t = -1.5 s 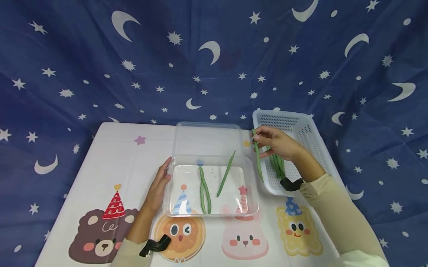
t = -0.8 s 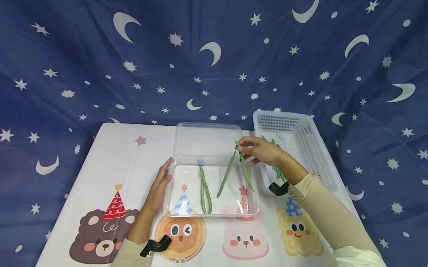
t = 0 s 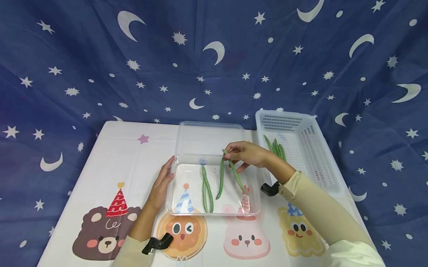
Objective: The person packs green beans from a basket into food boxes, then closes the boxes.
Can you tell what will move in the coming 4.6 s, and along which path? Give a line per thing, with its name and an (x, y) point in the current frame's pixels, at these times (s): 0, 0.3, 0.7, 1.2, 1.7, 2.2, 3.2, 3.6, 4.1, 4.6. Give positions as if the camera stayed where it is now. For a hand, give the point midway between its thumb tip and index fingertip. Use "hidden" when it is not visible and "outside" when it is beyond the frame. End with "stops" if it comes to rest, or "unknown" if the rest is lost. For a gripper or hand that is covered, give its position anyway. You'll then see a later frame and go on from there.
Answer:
green bean: (235, 172) (232, 175) (230, 177) (208, 193) stops
green bean: (221, 177) (220, 177) (221, 178) (221, 179) (207, 183) stops
right hand: (225, 157) (221, 160) (221, 161) (221, 159) (219, 173) (235, 162) (283, 141) (286, 143) (280, 150) (280, 153)

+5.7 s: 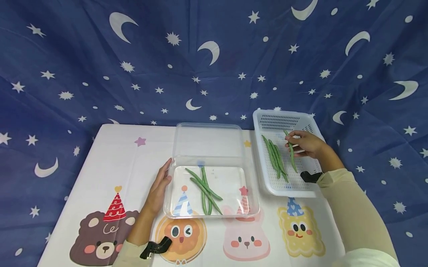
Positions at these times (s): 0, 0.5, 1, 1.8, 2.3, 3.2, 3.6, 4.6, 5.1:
green bean: (292, 151) (286, 154) (272, 160) (255, 165) (244, 169) (229, 174) (227, 175) (225, 172) (208, 182)
right hand: (285, 139) (279, 141) (269, 148) (249, 153) (238, 157) (221, 163) (219, 163) (218, 161) (223, 160)

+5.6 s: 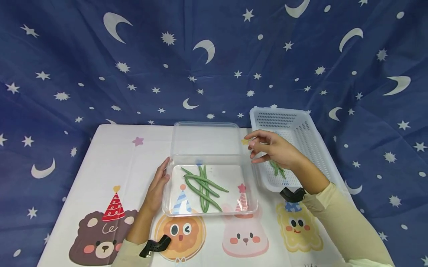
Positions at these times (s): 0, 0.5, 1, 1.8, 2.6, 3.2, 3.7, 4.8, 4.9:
green bean: hidden (277, 158) (277, 158) (276, 158) (280, 157) (281, 144) (266, 151) (242, 170) (240, 171)
right hand: (246, 142) (272, 131) (277, 133) (272, 146) (276, 145) (277, 127) (260, 141) (235, 157) (233, 158)

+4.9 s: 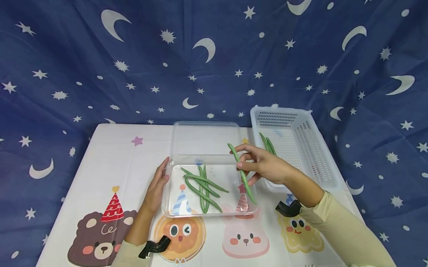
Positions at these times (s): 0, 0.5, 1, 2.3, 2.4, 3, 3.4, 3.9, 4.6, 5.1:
green bean: (241, 173) (235, 174) (231, 174) (221, 187) stops
right hand: (233, 159) (227, 159) (223, 159) (223, 157) (225, 155) (252, 135) (271, 124) (272, 133) (268, 143) (268, 148)

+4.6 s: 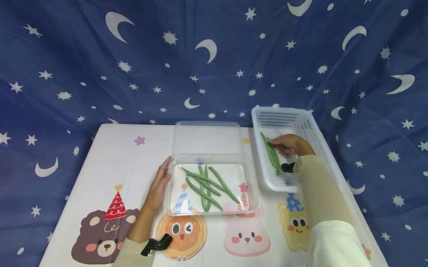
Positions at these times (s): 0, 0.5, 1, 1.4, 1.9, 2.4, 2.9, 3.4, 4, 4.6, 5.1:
green bean: (276, 155) (276, 156) (276, 155) (278, 151) (283, 142) (269, 146) (252, 162) (242, 169) (239, 172) (233, 175) (229, 175)
right hand: (269, 143) (269, 147) (271, 148) (274, 141) (276, 130) (262, 133) (242, 151) (233, 156) (231, 151) (224, 155) (221, 155)

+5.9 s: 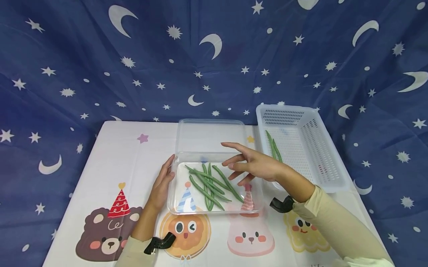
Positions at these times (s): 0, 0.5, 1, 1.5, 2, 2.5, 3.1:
pair of green beans: (274, 148) (274, 148) (274, 148) (274, 148) (277, 153) (278, 154) (284, 154)
right hand: (225, 154) (246, 142) (275, 126) (274, 134) (270, 140) (270, 144) (277, 145)

